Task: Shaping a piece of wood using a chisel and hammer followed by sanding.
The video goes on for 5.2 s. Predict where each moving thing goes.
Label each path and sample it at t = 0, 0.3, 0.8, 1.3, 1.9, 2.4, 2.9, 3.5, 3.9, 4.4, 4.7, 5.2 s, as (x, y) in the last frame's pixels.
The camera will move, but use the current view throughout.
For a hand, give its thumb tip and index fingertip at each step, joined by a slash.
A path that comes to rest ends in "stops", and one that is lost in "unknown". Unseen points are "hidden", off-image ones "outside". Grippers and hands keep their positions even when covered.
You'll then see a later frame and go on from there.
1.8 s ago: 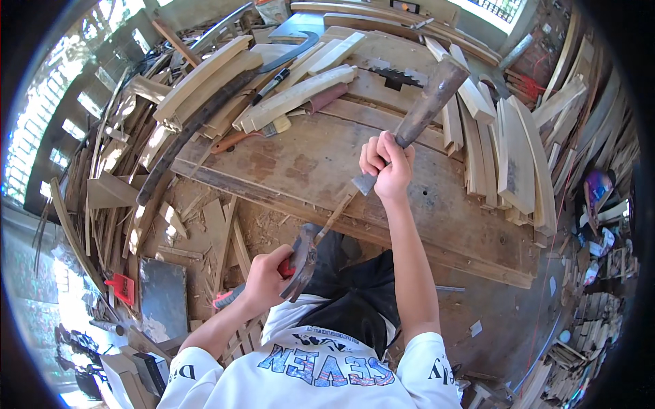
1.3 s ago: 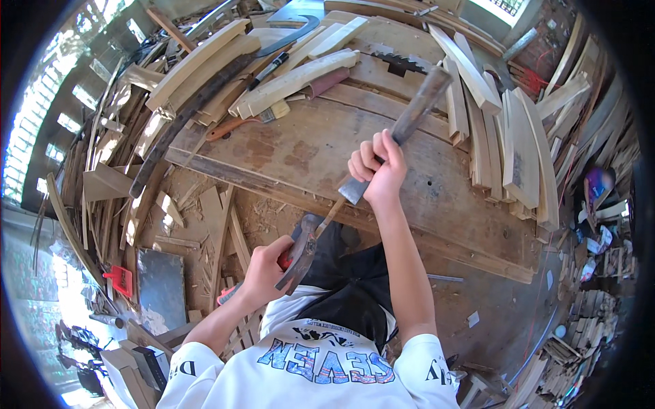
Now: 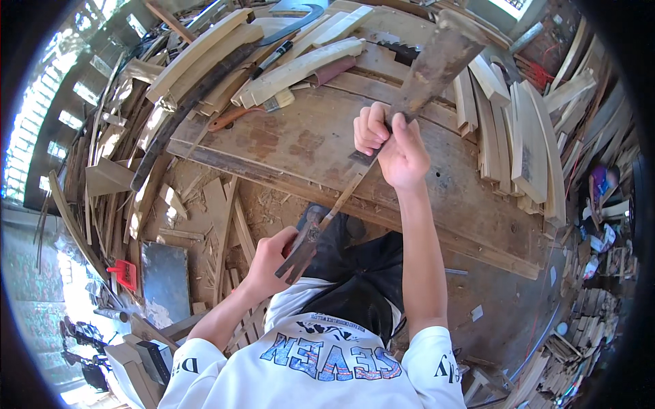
claw hammer with red and black handle: (292, 256) (288, 254) (289, 256) (281, 251) (241, 232) (136, 258) (106, 263) (159, 199) (148, 88) (278, 140) (272, 154) (269, 159)
wide metal chisel: (409, 102) (297, 188) (298, 205) (291, 200) (290, 185) (285, 179) (299, 172) (384, 125) (366, 113) (472, 125) (475, 97) (407, 92)
left hand: (312, 253)/(303, 247) (307, 253)/(301, 244) (310, 257)/(303, 244) (308, 254)/(295, 249) (268, 239)/(267, 245) (112, 355)/(168, 228) (90, 368)/(119, 295) (177, 230)/(186, 188) (174, 37)/(194, 59) (300, 143)/(295, 127) (318, 126)/(316, 114) (366, 159)/(359, 161)
right hand: (402, 114)/(387, 140) (296, 210)/(319, 180) (297, 220)/(324, 189) (290, 219)/(316, 188) (292, 209)/(324, 183) (290, 202)/(320, 177) (308, 192)/(331, 175) (369, 149)/(357, 157) (374, 139)/(365, 154) (496, 138)/(445, 140) (488, 106)/(449, 125) (423, 76)/(414, 114)

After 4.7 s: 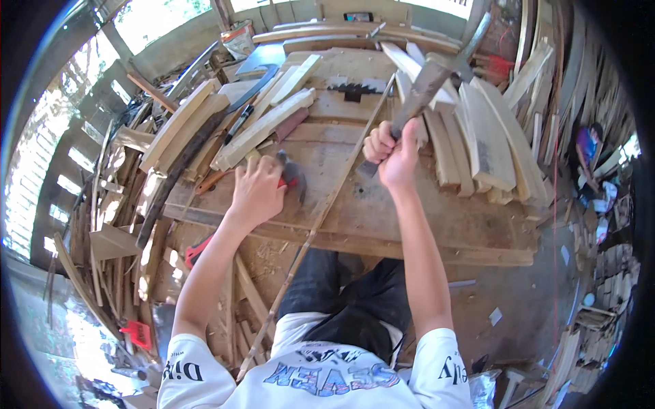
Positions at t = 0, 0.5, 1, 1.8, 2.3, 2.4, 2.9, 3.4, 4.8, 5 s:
wide metal chisel: (407, 115) (354, 129) (355, 128) (356, 128) (357, 129) (356, 128) hidden hidden hidden (358, 128)
left hand: (283, 177)/(279, 167) (329, 197)/(324, 200) (326, 194)/(320, 195) (333, 192)/(325, 193) stops
right hand: (421, 118)/(392, 148) (365, 110)/(364, 146) unknown

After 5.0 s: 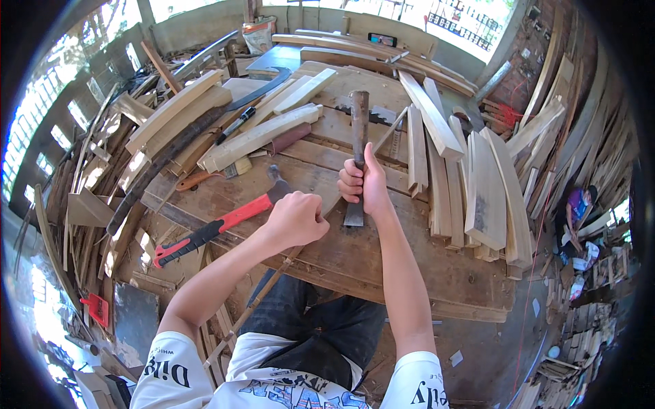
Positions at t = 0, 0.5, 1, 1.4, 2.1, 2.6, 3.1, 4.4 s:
left hand: (320, 222)/(311, 219) (319, 222)/(310, 219) (322, 222)/(312, 219) (321, 222)/(310, 220) (317, 220)/(306, 226) (316, 220)/(309, 223) (321, 223)/(311, 220) (316, 235)/(317, 221)

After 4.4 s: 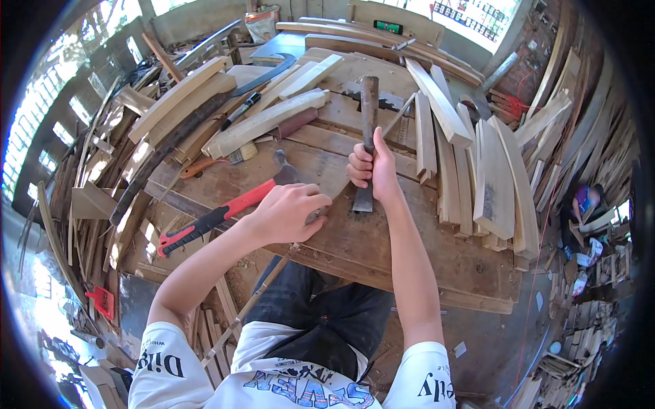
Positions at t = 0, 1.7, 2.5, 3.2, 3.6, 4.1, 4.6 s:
wide metal chisel: (368, 144) hidden (367, 144) (386, 145) (391, 143) (381, 165) (365, 169)
long thin notched wooden strip: (317, 220) (317, 220) (317, 220) (297, 241) (249, 237) (252, 226) (239, 232)
left hand: (323, 220)/(324, 207) (330, 216)/(328, 205) (323, 214)/(321, 205) (296, 267)/(281, 261) (257, 276)/(258, 268) (275, 264)/(274, 258) (267, 299)/(272, 285)

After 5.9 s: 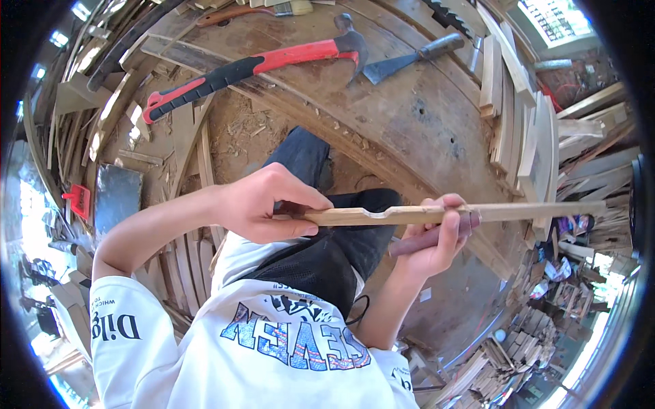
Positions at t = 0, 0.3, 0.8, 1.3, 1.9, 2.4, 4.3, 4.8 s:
long thin notched wooden strip: (394, 216) (414, 239) (414, 265) (421, 257) (431, 266) (440, 302) (448, 326) (441, 324)
maroon sandpaper roll: (430, 236) (437, 272) (432, 293) (427, 297) (419, 249) (444, 278) (461, 302) (452, 298)
left hand: (313, 233)/(328, 215) (368, 229)/(384, 223) (385, 243)/(396, 239) (383, 301)/(408, 275) (391, 262)/(417, 239) (417, 295)/(434, 266) (422, 334)/(446, 298) (413, 324)/(438, 294)
right hand: (452, 218)/(450, 194) (456, 248)/(457, 249) (446, 274)/(452, 273) (464, 302)/(440, 261) (482, 352)/(469, 315) (499, 385)/(480, 352) (474, 405)/(464, 373) (476, 391)/(470, 362)

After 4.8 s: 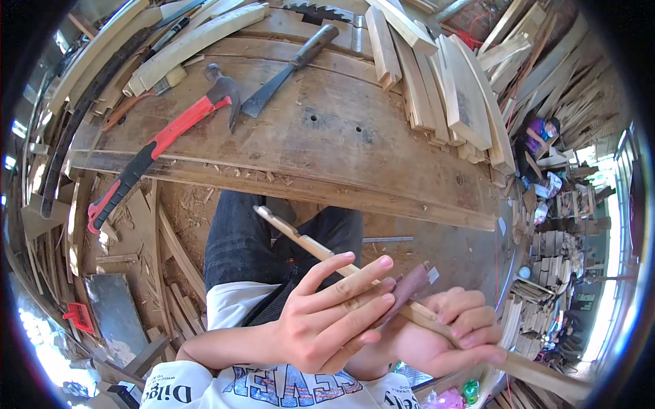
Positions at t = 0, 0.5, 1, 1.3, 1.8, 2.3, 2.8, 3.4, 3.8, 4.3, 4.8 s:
long thin notched wooden strip: (420, 315) (423, 304) (443, 284) (448, 235) (427, 201) (411, 245) (388, 264) (312, 254) (298, 249) (381, 278) (408, 280)
maroon sandpaper roll: (403, 292) (388, 269) (381, 252) (381, 227) (392, 199) (387, 226) (385, 237) (391, 238) (383, 234) (376, 244) (369, 243)
left hand: (380, 331)/(391, 292) (369, 306)/(376, 272) (368, 279)/(372, 253) (375, 254)/(379, 225) (390, 236)/(384, 207) (386, 266)/(384, 226) (383, 275)/(377, 239) (386, 258)/(378, 239) (381, 256)/(375, 253) (373, 271)/(363, 251) (362, 270)/(357, 251)
right hand: (494, 364)/(468, 342) (484, 337)/(465, 309) (483, 297)/(455, 272) (485, 228)/(457, 220) (474, 189)/(448, 190) (494, 259)/(462, 241) (487, 286)/(449, 274) (492, 271)/(445, 269) (488, 261)/(440, 263) (481, 292)/(439, 274) (476, 292)/(442, 264)

